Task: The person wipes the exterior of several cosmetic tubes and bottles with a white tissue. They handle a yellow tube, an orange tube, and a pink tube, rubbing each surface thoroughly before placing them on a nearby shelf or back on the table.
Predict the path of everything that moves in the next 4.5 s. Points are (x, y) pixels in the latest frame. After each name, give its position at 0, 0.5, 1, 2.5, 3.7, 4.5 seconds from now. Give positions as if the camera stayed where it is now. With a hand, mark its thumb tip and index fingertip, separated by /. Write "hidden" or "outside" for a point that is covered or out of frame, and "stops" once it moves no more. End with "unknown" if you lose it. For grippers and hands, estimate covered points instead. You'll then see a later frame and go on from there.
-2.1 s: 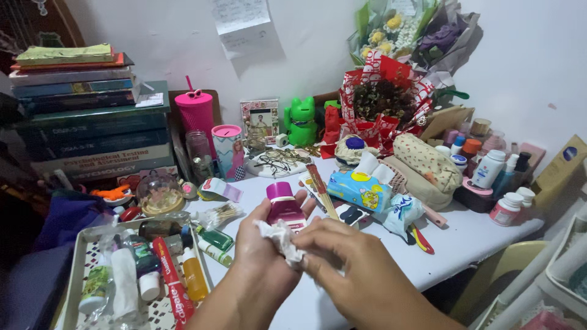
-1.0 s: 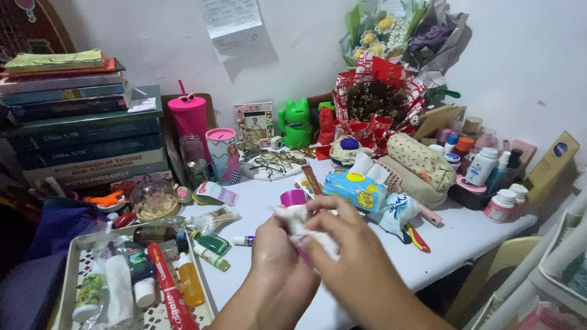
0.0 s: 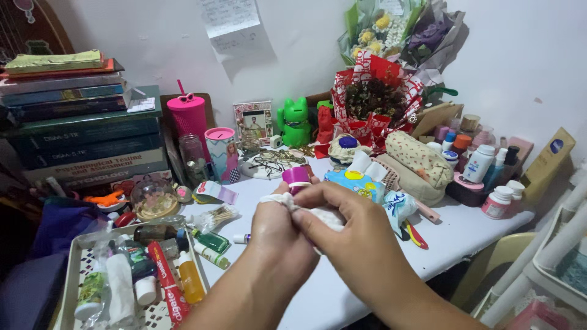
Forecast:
magenta cosmetic tube: (304, 204) (299, 203) (308, 223) (296, 200) (290, 212) (316, 218)
crumpled white tissue: (307, 212) (313, 230) (320, 230) (323, 178) (318, 192) (334, 201)
left hand: (284, 186)/(310, 185) (274, 190)/(304, 185) (288, 190)/(316, 188) (253, 159)/(290, 168) (255, 173)/(270, 188) (310, 178)/(316, 172)
right hand: (302, 217)/(300, 206) (305, 234)/(310, 227) (303, 233)/(310, 224) (296, 207)/(297, 186) (312, 212)/(310, 212) (341, 198)/(322, 215)

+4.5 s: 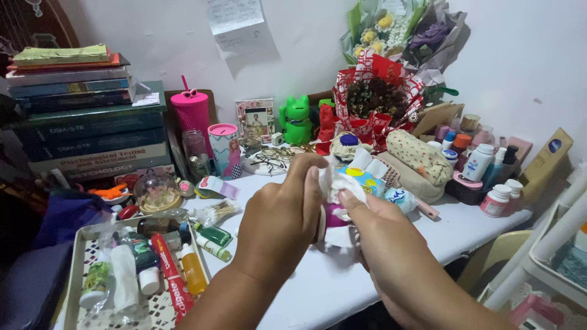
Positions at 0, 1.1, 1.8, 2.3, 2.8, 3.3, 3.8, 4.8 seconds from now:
magenta cosmetic tube: (320, 213) (296, 250) (321, 218) (314, 253) (327, 213) (302, 220) (306, 232) (328, 244)
crumpled white tissue: (338, 197) (317, 235) (339, 231) (339, 285) (364, 233) (334, 244) (362, 191) (347, 189)
left hand: (316, 173)/(321, 167) (289, 202)/(308, 223) (307, 178)/(291, 184) (309, 220)/(298, 197) (277, 208)/(296, 236) (288, 196)/(317, 201) (275, 187)/(320, 194) (307, 185)/(356, 219)
right hand: (346, 194)/(326, 210) (337, 256)/(317, 226) (327, 216)/(312, 204) (319, 252)/(315, 262) (342, 226)/(346, 208) (316, 267)/(322, 230) (352, 198)/(346, 187) (358, 177)/(341, 187)

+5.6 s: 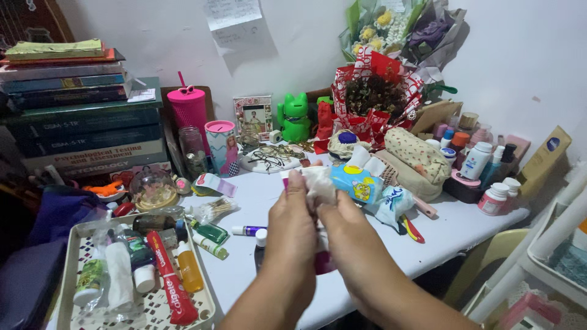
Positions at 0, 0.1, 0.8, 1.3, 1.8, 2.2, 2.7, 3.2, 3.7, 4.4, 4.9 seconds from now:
magenta cosmetic tube: (315, 225) (315, 225) (316, 213) (317, 194) (305, 229) (298, 226) (335, 227) (340, 256) (317, 243) (320, 235) (326, 247)
crumpled white tissue: (320, 191) (324, 193) (333, 195) (332, 185) (298, 186) (289, 203) (339, 175) (324, 192) (320, 214) (317, 207) (368, 162)
left hand: (292, 172)/(322, 189) (294, 170)/(328, 188) (294, 162)/(323, 180) (322, 172)/(323, 193) (276, 173)/(327, 191) (261, 163)/(318, 176) (317, 171)/(357, 184) (331, 197)/(366, 227) (300, 190)/(333, 202) (295, 184)/(333, 197) (310, 204)/(346, 227)
right hand: (321, 200)/(308, 195) (324, 200)/(311, 198) (325, 192)/(308, 194) (331, 204)/(318, 191) (306, 210)/(307, 182) (307, 227)/(298, 219) (349, 185)/(341, 167) (333, 188)/(340, 184) (328, 212)/(324, 195) (320, 210)/(311, 195) (376, 156)/(364, 152)

